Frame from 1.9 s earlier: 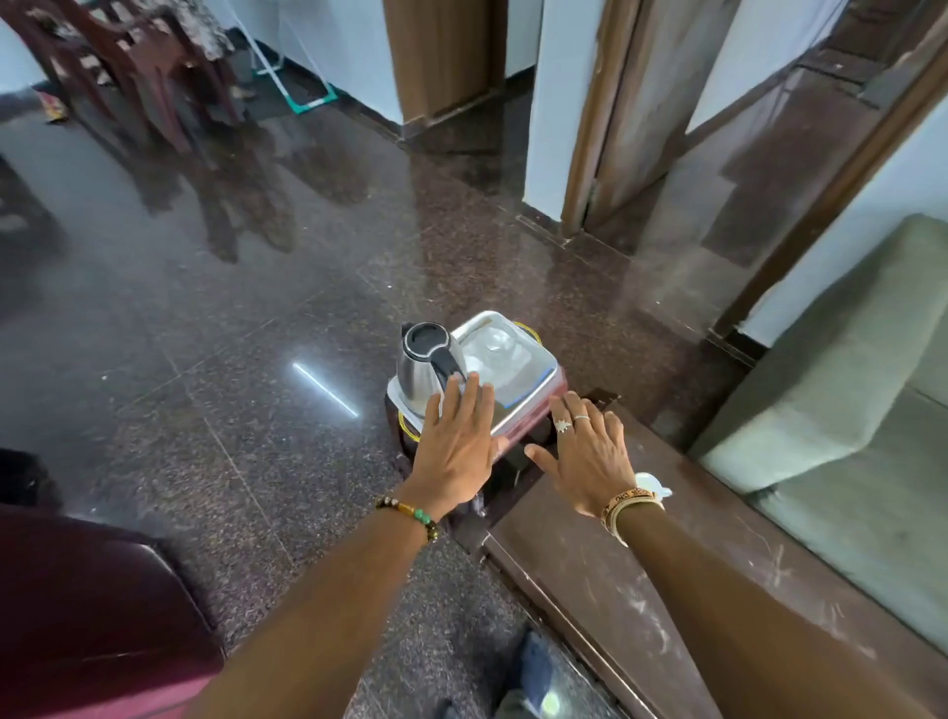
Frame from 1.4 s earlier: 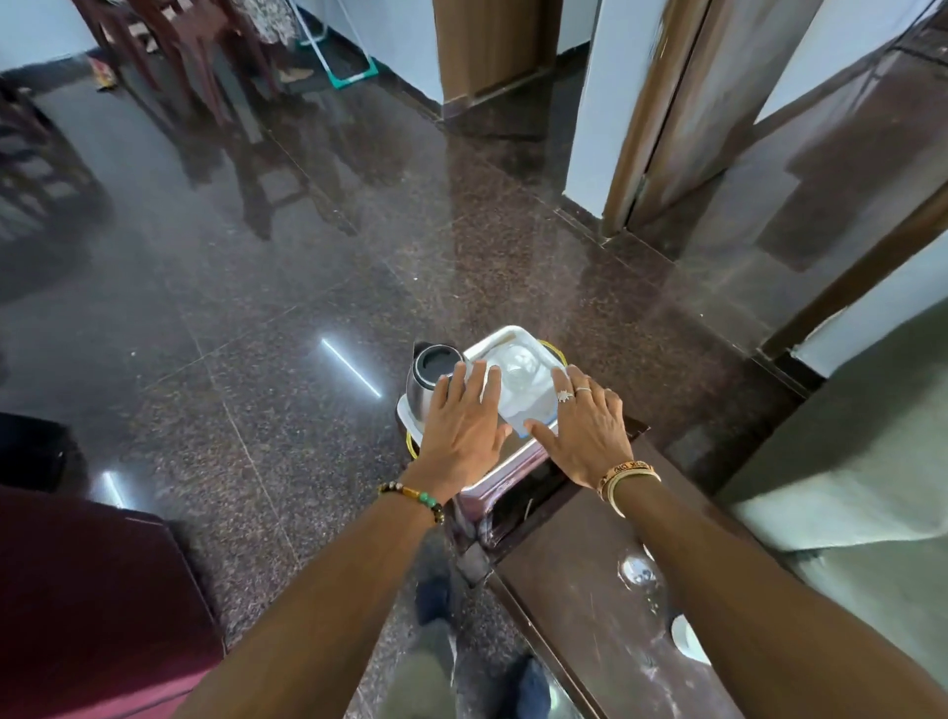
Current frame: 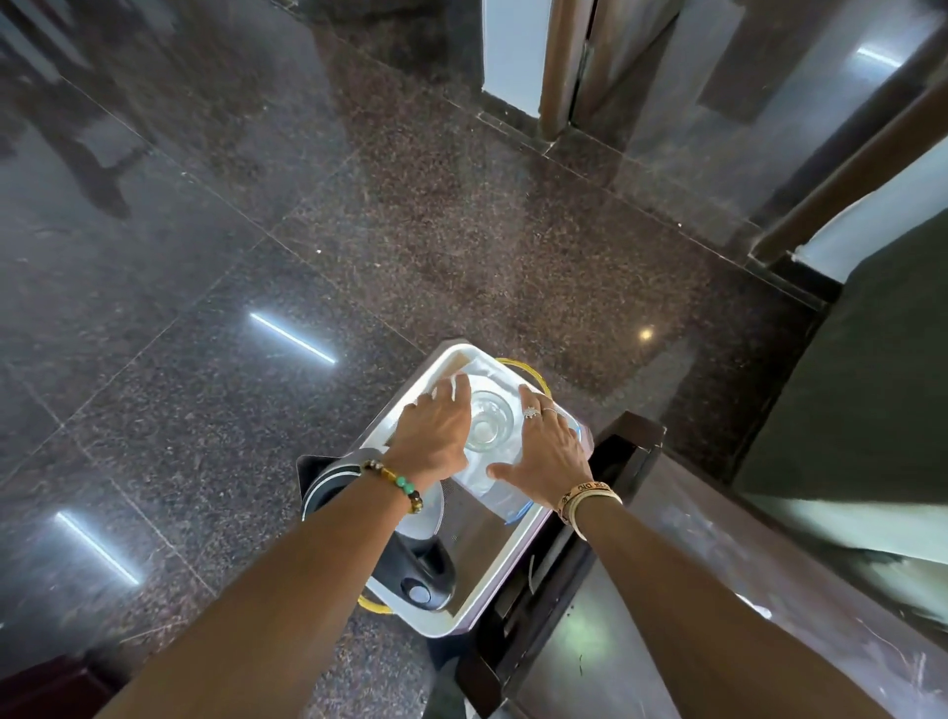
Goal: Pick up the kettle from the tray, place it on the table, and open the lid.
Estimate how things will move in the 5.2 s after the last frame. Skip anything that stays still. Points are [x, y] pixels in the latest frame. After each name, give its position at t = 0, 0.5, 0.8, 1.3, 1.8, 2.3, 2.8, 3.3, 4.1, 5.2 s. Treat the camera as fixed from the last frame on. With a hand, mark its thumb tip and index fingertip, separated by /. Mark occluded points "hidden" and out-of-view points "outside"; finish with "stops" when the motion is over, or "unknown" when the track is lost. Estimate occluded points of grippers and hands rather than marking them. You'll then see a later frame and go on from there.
clear drinking glass: [487, 421] [486, 422] [500, 433] [643, 486] outside outside hidden outside outside outside
left hand: [448, 453]/[461, 376] [460, 452]/[469, 380] [465, 455]/[483, 402] [631, 556]/[639, 451] outside unknown
right hand: [486, 467]/[527, 383] [470, 459]/[501, 384] [481, 466]/[512, 398] [622, 574]/[683, 468] outside unknown

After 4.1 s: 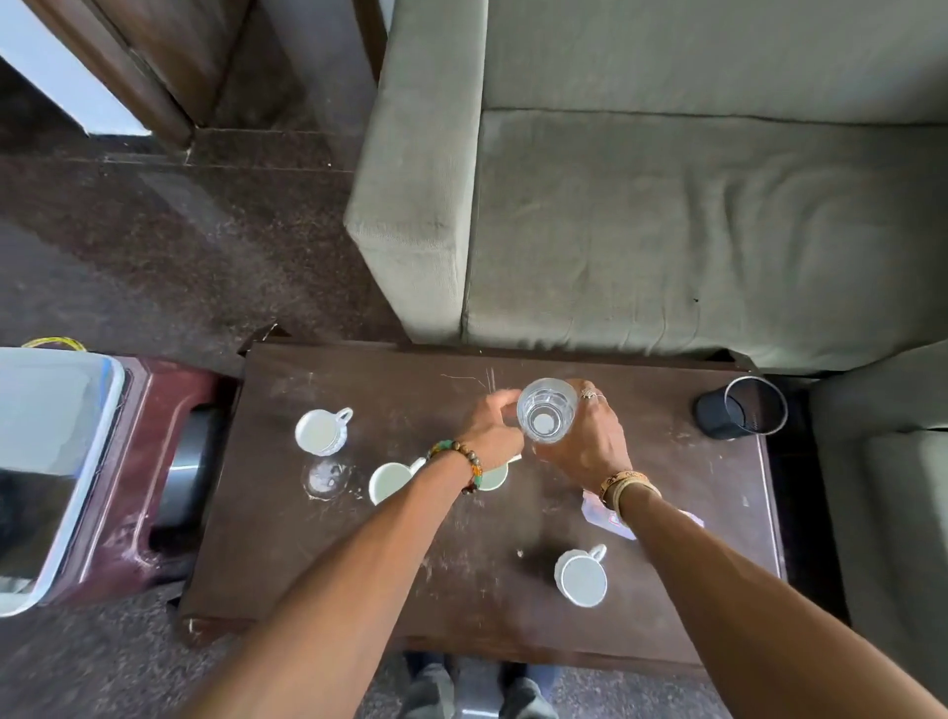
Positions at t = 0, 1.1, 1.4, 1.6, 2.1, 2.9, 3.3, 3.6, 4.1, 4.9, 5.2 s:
left hand: [516, 444]/[525, 397] [491, 419]/[497, 384] [414, 417]/[415, 374] [227, 465]/[244, 406] outside outside outside outside outside outside outside
right hand: [527, 444]/[565, 391] [527, 448]/[578, 371] [486, 392]/[551, 307] [304, 430]/[391, 291] outside outside outside outside outside outside outside

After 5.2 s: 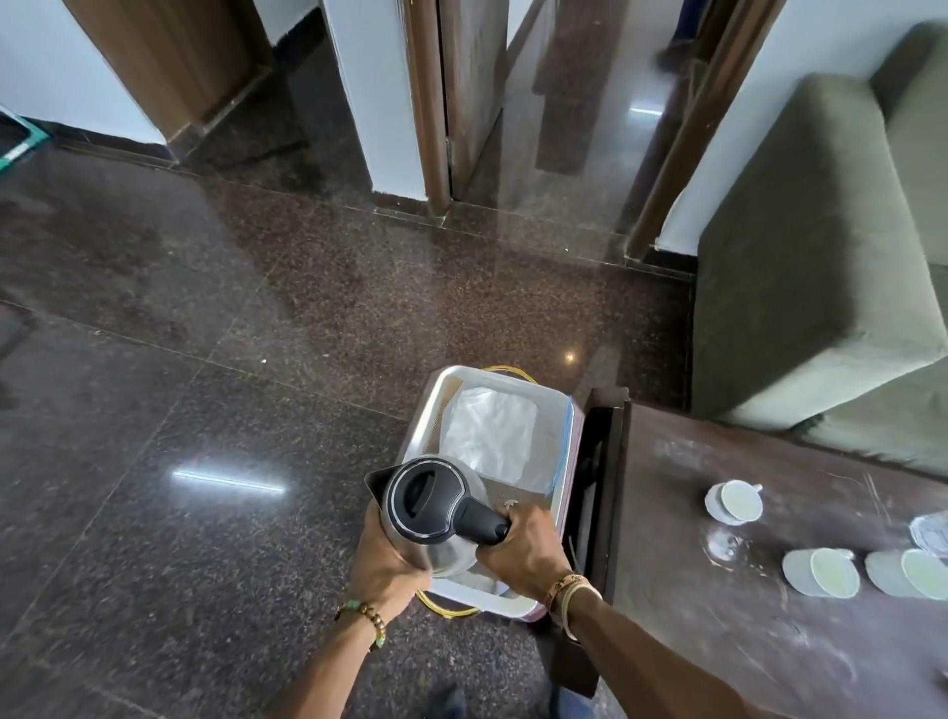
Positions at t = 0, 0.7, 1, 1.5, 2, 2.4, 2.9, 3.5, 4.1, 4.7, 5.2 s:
steel kettle with black lid and handle: [434, 514] [591, 483] [840, 575] outside outside outside outside outside outside outside outside
left hand: [434, 579]/[414, 494] [576, 603]/[581, 447] outside/[923, 557] outside outside outside outside outside outside outside outside
right hand: [483, 546]/[497, 549] [669, 593]/[715, 627] outside unknown

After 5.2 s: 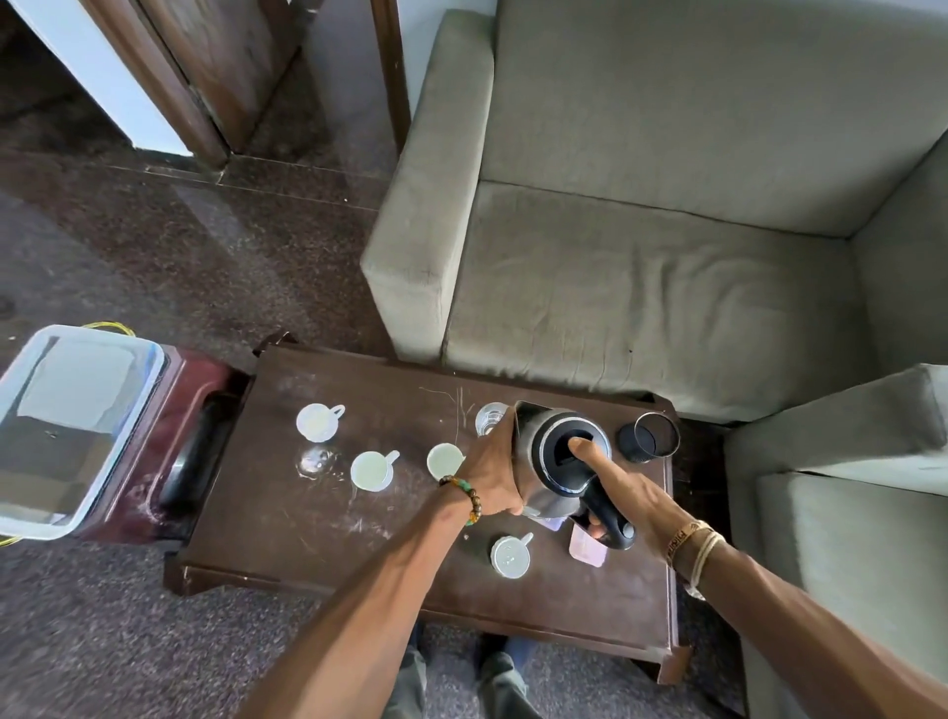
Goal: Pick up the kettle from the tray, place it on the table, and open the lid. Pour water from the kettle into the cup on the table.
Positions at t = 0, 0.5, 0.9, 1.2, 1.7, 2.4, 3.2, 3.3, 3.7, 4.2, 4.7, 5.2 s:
steel kettle with black lid and handle: [560, 464] [551, 480] [541, 476] [536, 477] [534, 481] [529, 484] [526, 486] [526, 485] [528, 487] [531, 495] stops
left hand: [523, 510]/[543, 419] [514, 517]/[523, 434] [512, 513]/[518, 444] [505, 510]/[517, 454] [500, 510]/[517, 467] [495, 513]/[515, 476] [491, 514]/[508, 481] [491, 512]/[511, 479] [491, 512]/[514, 479] [493, 507]/[508, 488] [493, 516]/[515, 492] [491, 516]/[514, 489]
right hand: [572, 442]/[585, 518] [579, 470]/[577, 522] [573, 465]/[576, 525] [562, 451]/[566, 510] [550, 432]/[548, 493] [545, 421]/[539, 484] [544, 409]/[536, 475] stops

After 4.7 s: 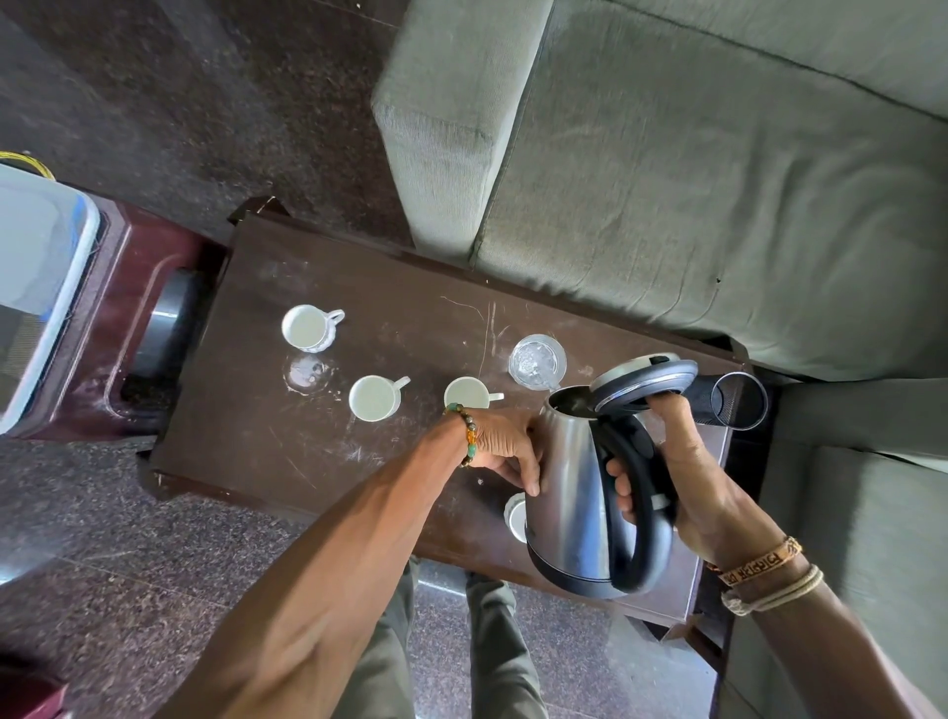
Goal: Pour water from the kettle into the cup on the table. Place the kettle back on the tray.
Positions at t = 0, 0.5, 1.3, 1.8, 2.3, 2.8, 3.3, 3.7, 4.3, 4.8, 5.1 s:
steel kettle with black lid and handle: [587, 492] [586, 495] [598, 481] [611, 476] [620, 512] outside outside outside outside outside outside
left hand: [529, 502]/[556, 464] [527, 501]/[556, 461] [532, 497]/[566, 445] [555, 500]/[579, 418] [545, 548]/[547, 395] outside/[120, 503] outside outside outside outside outside
right hand: [646, 387]/[609, 471] [647, 391]/[609, 477] [688, 431]/[626, 502] [716, 450]/[635, 515] [684, 554]/[688, 606] outside outside outside outside outside outside

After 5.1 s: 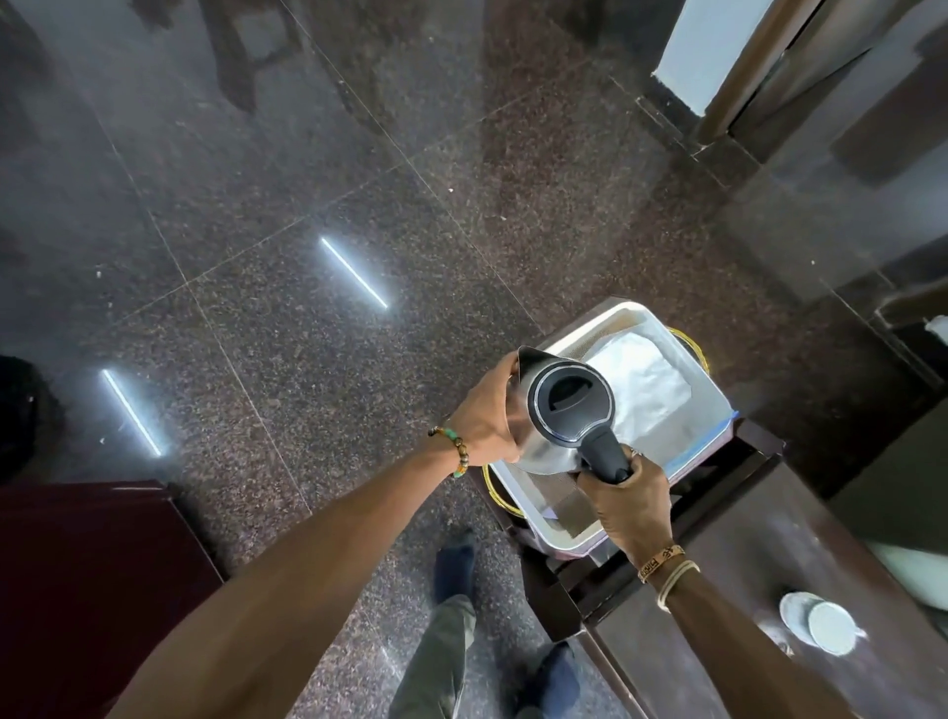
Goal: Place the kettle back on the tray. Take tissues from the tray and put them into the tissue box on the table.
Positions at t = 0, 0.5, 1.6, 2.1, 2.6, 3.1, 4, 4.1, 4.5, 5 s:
steel kettle with black lid and handle: [561, 412] [554, 416] [570, 449] stops
left hand: [517, 458]/[534, 360] [523, 460]/[503, 372] outside unknown
right hand: [575, 476]/[598, 481] [583, 500]/[612, 468] unknown

